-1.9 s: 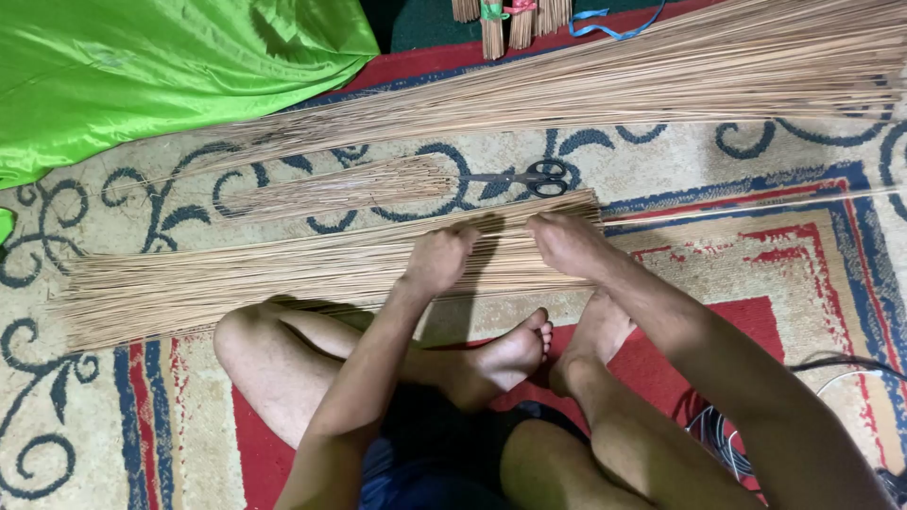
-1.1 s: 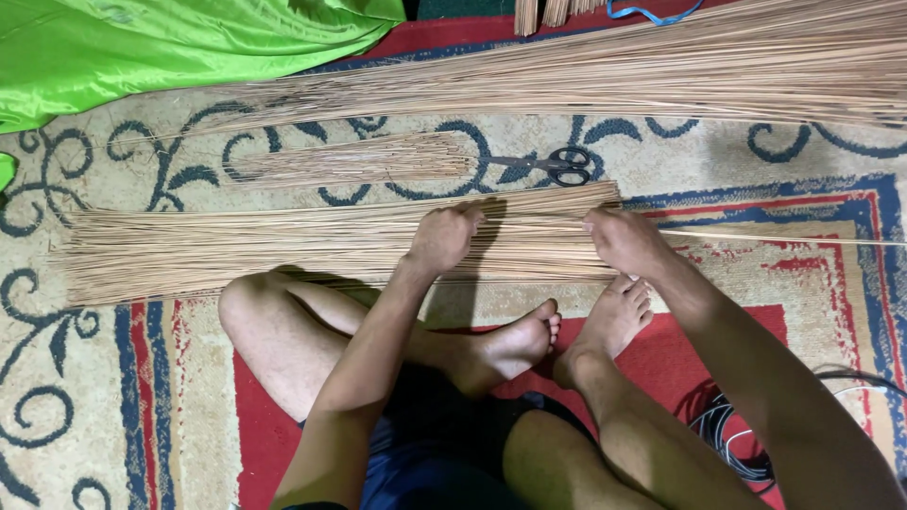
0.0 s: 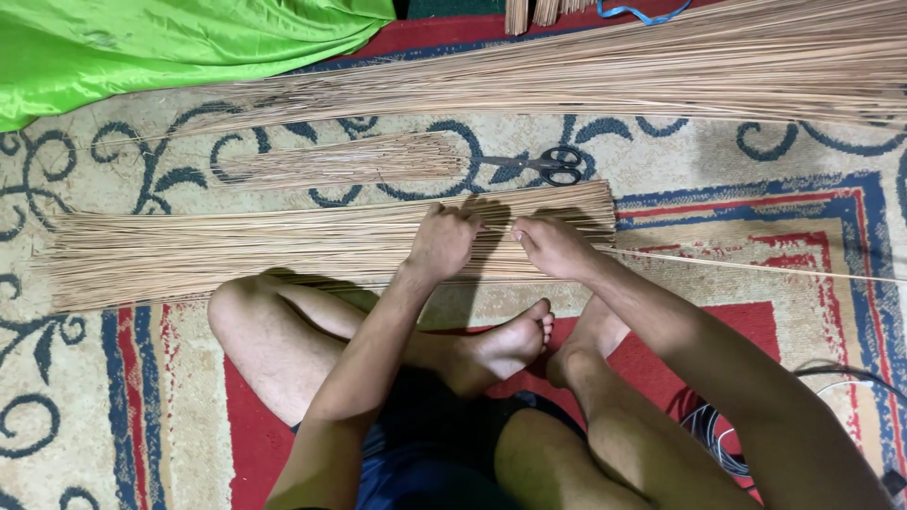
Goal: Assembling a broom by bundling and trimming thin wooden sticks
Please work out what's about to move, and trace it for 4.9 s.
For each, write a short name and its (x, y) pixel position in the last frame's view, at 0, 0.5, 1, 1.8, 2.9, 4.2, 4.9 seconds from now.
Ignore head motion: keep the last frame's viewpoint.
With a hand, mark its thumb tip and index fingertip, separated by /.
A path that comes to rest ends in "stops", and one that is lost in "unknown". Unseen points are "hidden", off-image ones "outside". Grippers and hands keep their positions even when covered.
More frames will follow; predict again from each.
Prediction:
black-handled scissors: (539, 164) (539, 164) (539, 164) (537, 161) (466, 186) (455, 184) (454, 172)
pair of thin wooden sticks: (680, 259) (659, 248) (645, 244) (598, 249) (610, 261) (601, 263) (596, 256)
left hand: (468, 237)/(475, 235) (458, 223)/(460, 207) (432, 203)/(437, 190) (422, 205)/(425, 188) (440, 204)/(449, 196) (441, 203)/(452, 197) (436, 196)/(445, 186)
right hand: (520, 238)/(517, 245) (507, 221)/(504, 229) (504, 202)/(500, 216) (554, 182)/(566, 168) (496, 197)/(507, 183) (479, 188)/(483, 169) (486, 186)/(493, 169)

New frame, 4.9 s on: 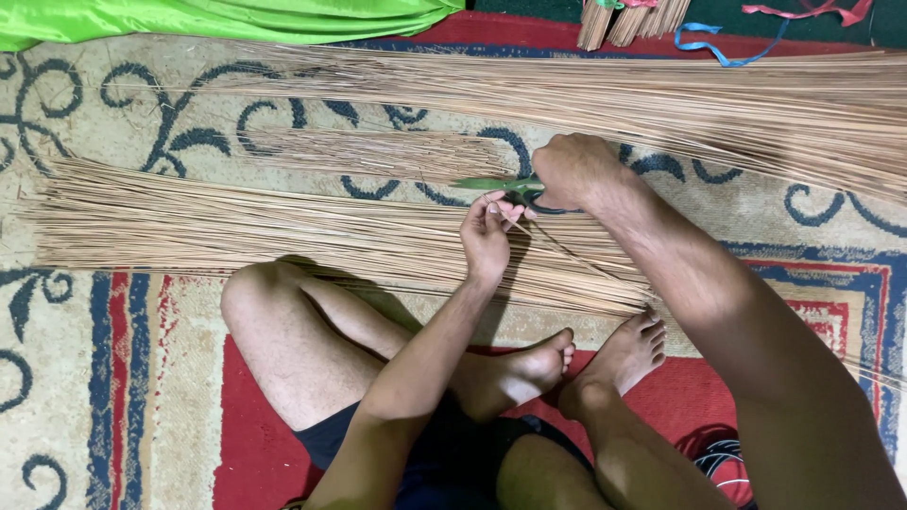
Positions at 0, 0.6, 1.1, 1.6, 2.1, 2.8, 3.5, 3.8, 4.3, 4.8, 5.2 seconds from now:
black-handled scissors: (519, 186) (593, 173) (593, 180) (606, 180) stops
pair of thin wooden sticks: (652, 299) (657, 282) (668, 291) (698, 296) (704, 267) (691, 263) (573, 242) (559, 256) (478, 222) (445, 228) (442, 234)
left hand: (490, 205)/(502, 196) (471, 198)/(478, 187) (479, 198)/(485, 186) (424, 180)/(431, 166) (549, 226)/(553, 208) (525, 239)/(515, 238) (511, 241)/(501, 242) (561, 259)/(553, 262) (475, 228)/(468, 225) (504, 250)/(506, 252) (499, 254)/(499, 254)
right hand: (551, 207)/(559, 189) (615, 202)/(619, 191) (629, 198)/(630, 191) (573, 237)/(567, 244) (568, 240)/(555, 233) (594, 253)/(587, 244) (607, 262)/(606, 258) (567, 267)/(567, 263) (664, 257)/(658, 253) (666, 267)/(660, 263) (654, 277)/(660, 271)

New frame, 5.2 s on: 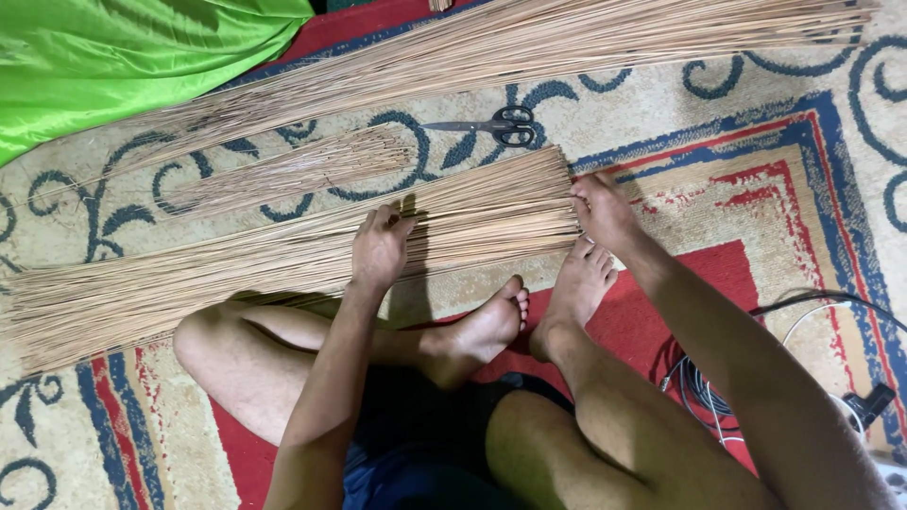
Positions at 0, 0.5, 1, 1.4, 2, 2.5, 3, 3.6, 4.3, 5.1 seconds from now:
large bundle of long untrimmed sticks: (533, 40) (533, 40) (533, 40) (533, 40) (533, 40) (533, 40) (533, 40) (533, 40) (533, 40) (512, 61)
left hand: (411, 229)/(413, 228) (412, 233)/(409, 217) (441, 279)/(431, 213) (426, 274)/(428, 210) (425, 278)/(420, 187) (364, 207)/(336, 191) (381, 196)/(357, 188) (351, 150)/(344, 143) (333, 104)/(330, 93) (367, 112)/(337, 56)
right hand: (570, 200)/(572, 192) (578, 200)/(574, 193) (551, 237)/(549, 198) (544, 259)/(516, 199) (486, 235)/(491, 160) (470, 218)/(481, 164) (419, 225)/(428, 178) (418, 123)/(422, 108) (394, 104)/(397, 79) (423, 97)/(393, 27)

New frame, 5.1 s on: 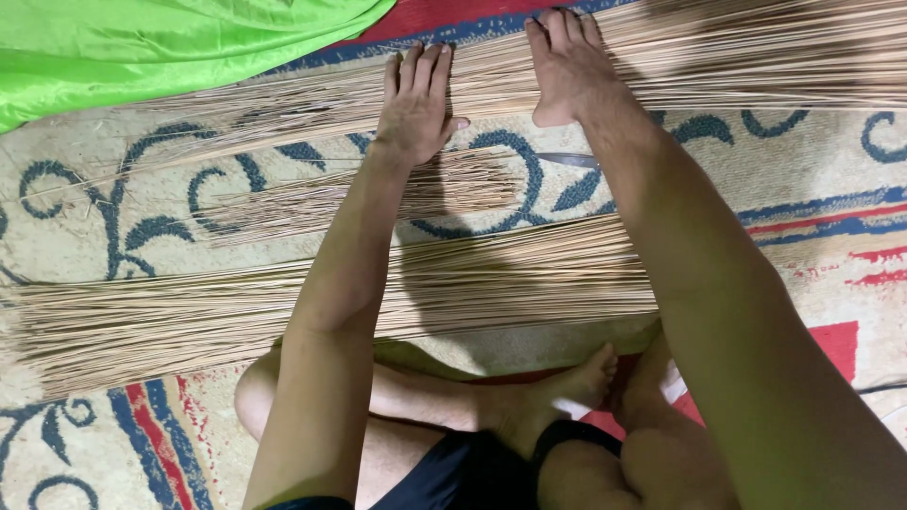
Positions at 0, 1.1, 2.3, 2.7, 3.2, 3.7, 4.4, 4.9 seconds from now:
pair of thin wooden sticks: hidden hidden (529, 135) (559, 199) (569, 234) (599, 267) (479, 282) (469, 292)
large bundle of long untrimmed sticks: (645, 60) (649, 62) (686, 40) stops
left hand: (470, 124)/(446, 48) (460, 127)/(450, 65) (532, 139)/(519, 137) (469, 218)/(466, 217) (514, 258)/(515, 251) (600, 287)/(591, 284) (578, 280)/(577, 273) (593, 270)/(589, 267)
right hand: (552, 121)/(530, 18) (530, 95)/(530, 68) (538, 135)/(542, 132) (631, 189)/(629, 184) (633, 229)/(632, 224) (612, 262)/(612, 258) (623, 262)/(622, 256) (693, 262)/(680, 251)

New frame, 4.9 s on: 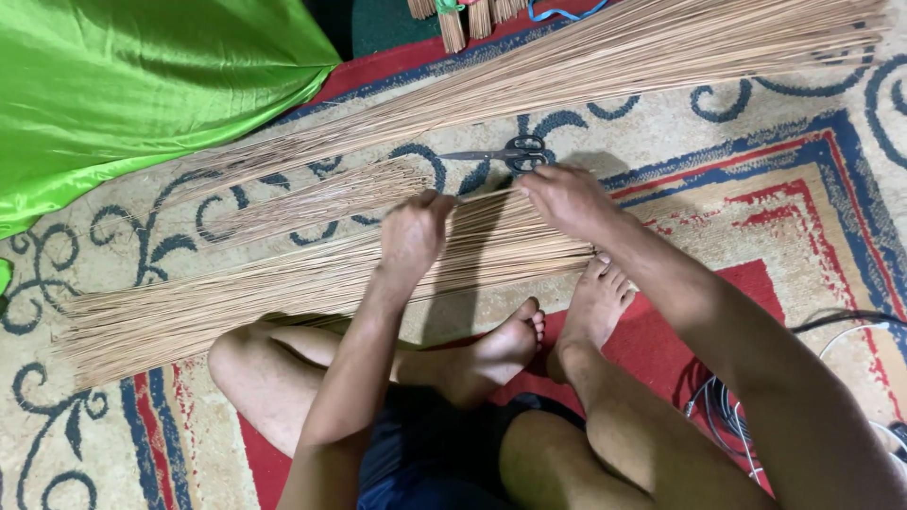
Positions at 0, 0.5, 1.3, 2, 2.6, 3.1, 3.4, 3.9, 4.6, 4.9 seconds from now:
pair of thin wooden sticks: (361, 231) (351, 249) (340, 247) (310, 232) (313, 265) (312, 270) (312, 272) (314, 272) (328, 265) (346, 252)
left hand: (454, 208)/(454, 210) (455, 229)/(459, 228) (454, 230)/(456, 229) (451, 197)/(449, 200) (451, 212)/(455, 214) (454, 214)/(456, 220) (451, 218)/(452, 225) (446, 215)/(448, 222) (473, 229)/(474, 233) (438, 232)/(445, 231)
right hand: (530, 194)/(521, 189) (572, 212)/(573, 210) (575, 209)/(570, 201) (577, 165)/(583, 149) (571, 163)/(582, 143) (574, 167)/(581, 149) (573, 171)/(578, 155) (568, 168)/(574, 151) (506, 224)/(498, 220) (539, 213)/(534, 208)

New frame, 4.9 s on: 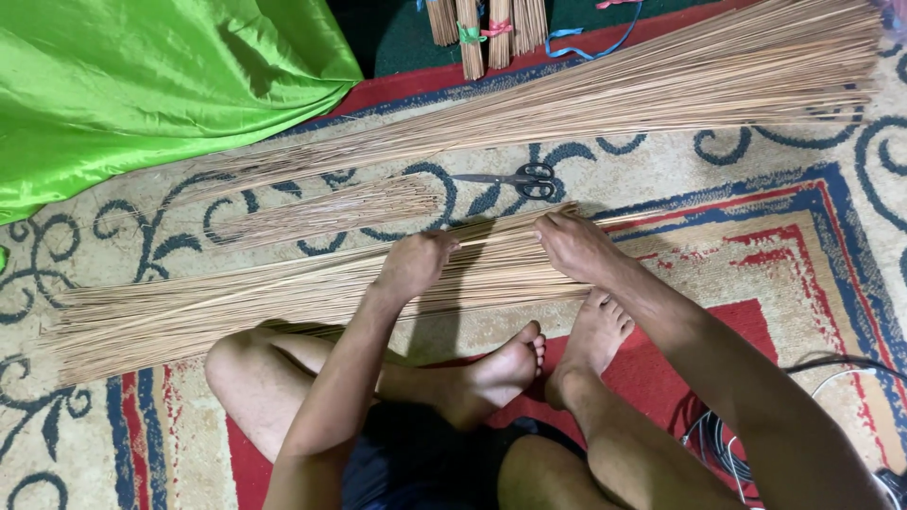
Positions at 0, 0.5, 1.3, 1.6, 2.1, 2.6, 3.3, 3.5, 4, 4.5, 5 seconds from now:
pair of thin wooden sticks: (354, 265) (376, 253) (467, 243) (497, 244) (602, 228) (634, 237) (646, 251) (652, 259) (649, 256) (645, 251) (631, 239)
left hand: (447, 251)/(454, 251) (445, 250)/(451, 247) (438, 259)/(443, 258) (476, 256)/(480, 258) (452, 261)/(463, 253) (450, 259)/(459, 256) (462, 265)/(464, 267) (456, 271)/(465, 271) (459, 270)/(464, 269) (433, 268)/(439, 267) (427, 254)/(424, 256)
right hand: (546, 241)/(542, 235) (541, 236)/(535, 233) (551, 241)/(551, 236) (514, 252)/(510, 249) (544, 245)/(543, 244) (558, 246)/(553, 243) (539, 258)/(537, 259) (534, 260)/(533, 263) (503, 264)/(502, 269) (490, 260)/(484, 264) (481, 236)/(482, 241)

